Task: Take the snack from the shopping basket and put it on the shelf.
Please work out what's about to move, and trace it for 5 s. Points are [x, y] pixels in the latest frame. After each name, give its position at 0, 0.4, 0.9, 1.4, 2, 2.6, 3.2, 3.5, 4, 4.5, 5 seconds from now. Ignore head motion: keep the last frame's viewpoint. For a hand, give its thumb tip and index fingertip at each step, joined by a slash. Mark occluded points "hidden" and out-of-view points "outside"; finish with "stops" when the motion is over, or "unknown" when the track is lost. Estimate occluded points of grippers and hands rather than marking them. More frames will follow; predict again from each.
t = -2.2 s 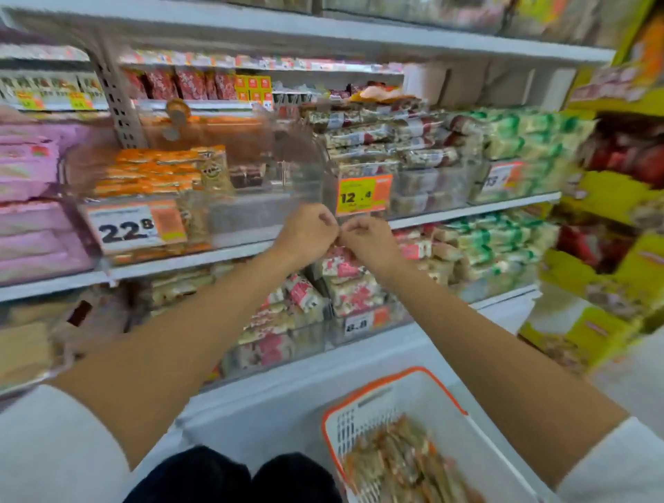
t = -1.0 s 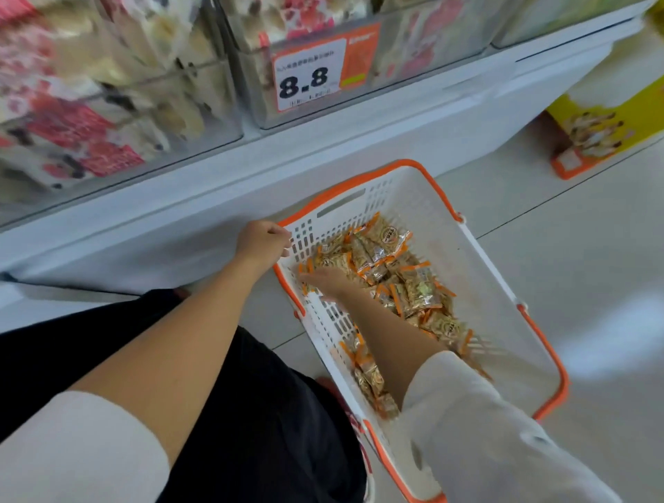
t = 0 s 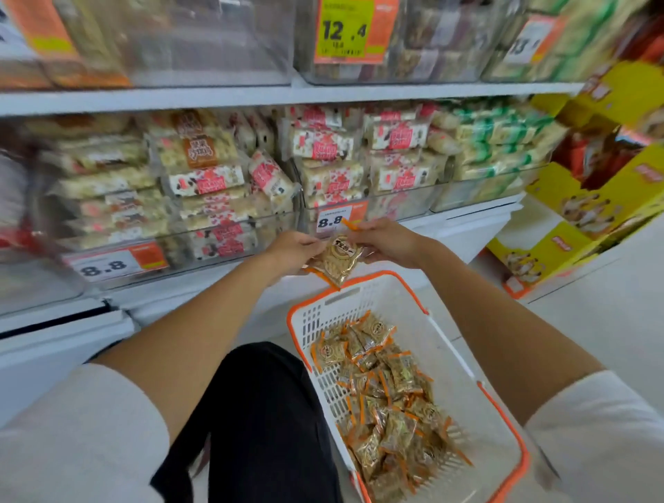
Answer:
orange-edged snack packet: [339, 256] [306, 165] outside outside outside outside stops
left hand: [325, 245]/[328, 249] [299, 148]/[299, 150] outside outside outside outside outside outside outside [355, 238]/[356, 243] [337, 318]/[340, 324]
right hand: [344, 235]/[340, 245] [309, 134]/[311, 146] outside outside [159, 6]/outside [166, 18]/outside [183, 24]/[180, 10] outside outside [363, 248]/[368, 248] [366, 340]/[365, 344]

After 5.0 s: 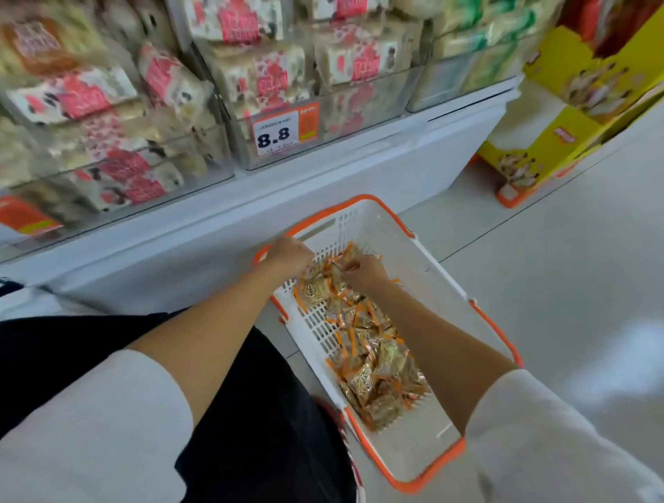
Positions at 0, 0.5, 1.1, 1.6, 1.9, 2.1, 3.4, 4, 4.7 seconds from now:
orange-edged snack packet: [312, 289] [314, 290] [314, 281] [287, 173] [237, 60] outside outside outside outside
left hand: [307, 257]/[311, 264] [292, 257]/[296, 265] [284, 254]/[294, 258] [274, 163]/[249, 180] [204, 30]/[200, 25] outside outside outside outside
right hand: [345, 276]/[344, 281] [319, 293]/[341, 284] [326, 287]/[331, 283] [305, 192]/[294, 186] [257, 110]/[257, 101] outside outside outside outside

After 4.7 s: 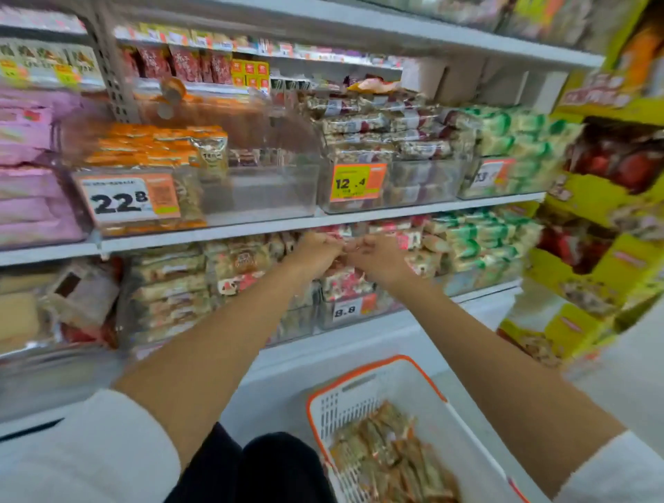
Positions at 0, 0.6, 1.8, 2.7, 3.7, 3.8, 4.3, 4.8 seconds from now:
orange-edged snack packet: [345, 452] [345, 452] [354, 456] [341, 267] [243, 126] [235, 138] [215, 163] [212, 161]
left hand: [344, 251]/[344, 256] [356, 384]/[356, 387] [333, 398]/[340, 399] [324, 261]/[322, 262] [236, 108]/[230, 99] [224, 115]/[225, 112] [199, 139]/[202, 140] [192, 129]/[196, 140]
right hand: [345, 262]/[350, 261] [376, 404]/[377, 404] [362, 466]/[357, 463] [352, 268]/[358, 266] [256, 139]/[262, 129] [251, 150]/[256, 137] [225, 174]/[233, 168] [227, 174]/[234, 170]

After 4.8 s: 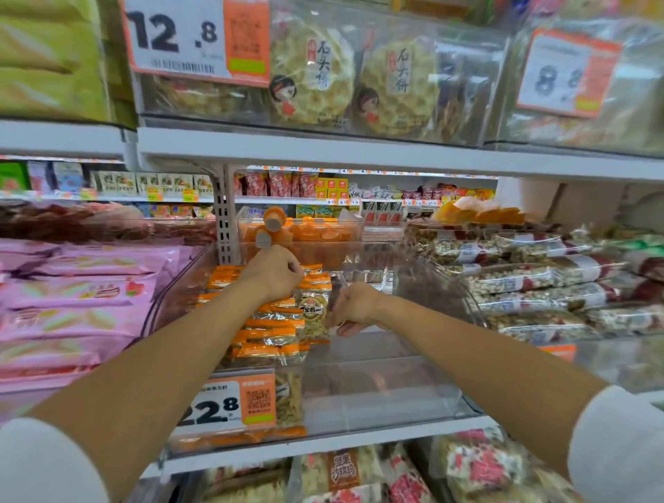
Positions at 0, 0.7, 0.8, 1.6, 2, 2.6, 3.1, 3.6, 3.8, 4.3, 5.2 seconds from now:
orange-edged snack packet: hidden hidden hidden hidden hidden outside outside [459, 312] [389, 277] [325, 317] [324, 328]
left hand: [295, 275]/[298, 288] [486, 417]/[499, 434] [533, 500]/outside outside outside outside outside [421, 271]/[410, 274] [368, 244]/[358, 242] [313, 295]/[307, 295] [400, 293]/[406, 301]
right hand: [327, 326]/[337, 322] [497, 433]/[508, 430] outside outside outside outside outside [428, 347]/[432, 314] [375, 298]/[383, 298] [325, 325]/[345, 323] [418, 300]/[424, 291]

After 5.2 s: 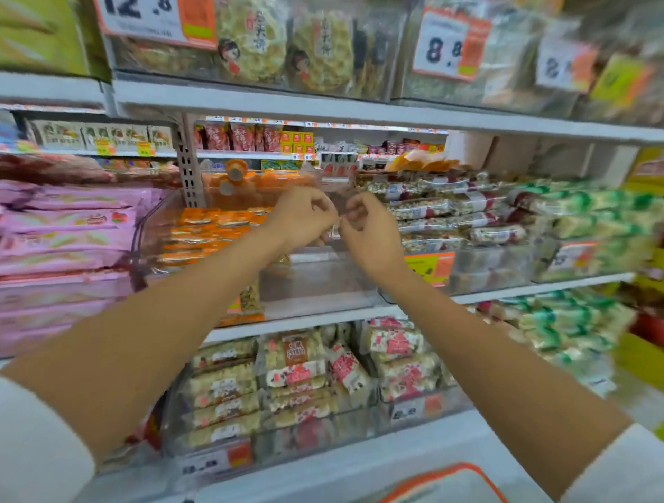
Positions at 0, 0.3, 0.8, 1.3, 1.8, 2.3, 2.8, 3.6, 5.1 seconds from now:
orange-edged snack packet: hidden hidden hidden hidden outside outside [445, 434] [329, 206] [271, 254]
left hand: [330, 217]/[334, 222] [437, 335]/[441, 345] outside outside outside outside [428, 411]/[432, 434] [318, 208]/[312, 201] [262, 225]/[264, 229]
right hand: [343, 222]/[347, 216] [438, 343]/[447, 337] outside outside outside outside [470, 417]/[467, 425] [349, 212]/[362, 188] [280, 275]/[283, 261]

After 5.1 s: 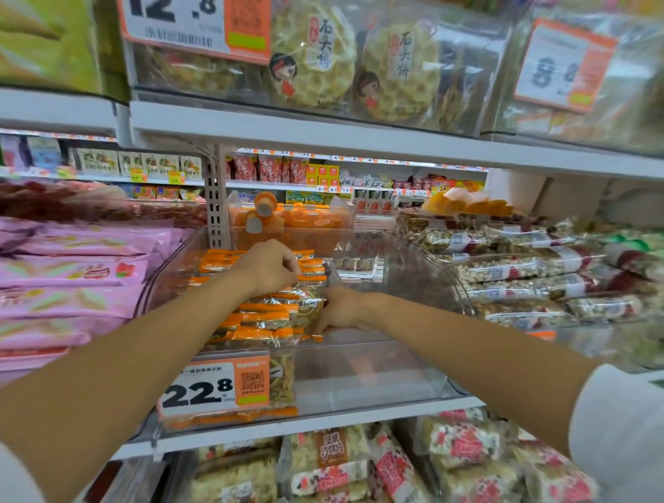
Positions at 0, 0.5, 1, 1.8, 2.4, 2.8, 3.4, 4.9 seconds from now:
orange-edged snack packet: outside outside outside outside outside outside outside [307, 315]
left hand: [297, 275]/[299, 280] [296, 263]/[292, 276] [444, 353]/[459, 366] outside outside outside outside [297, 281]/[295, 288]
right hand: [314, 338]/[317, 317] [336, 314]/[331, 302] [456, 362]/[460, 356] outside outside outside outside [313, 322]/[327, 318]

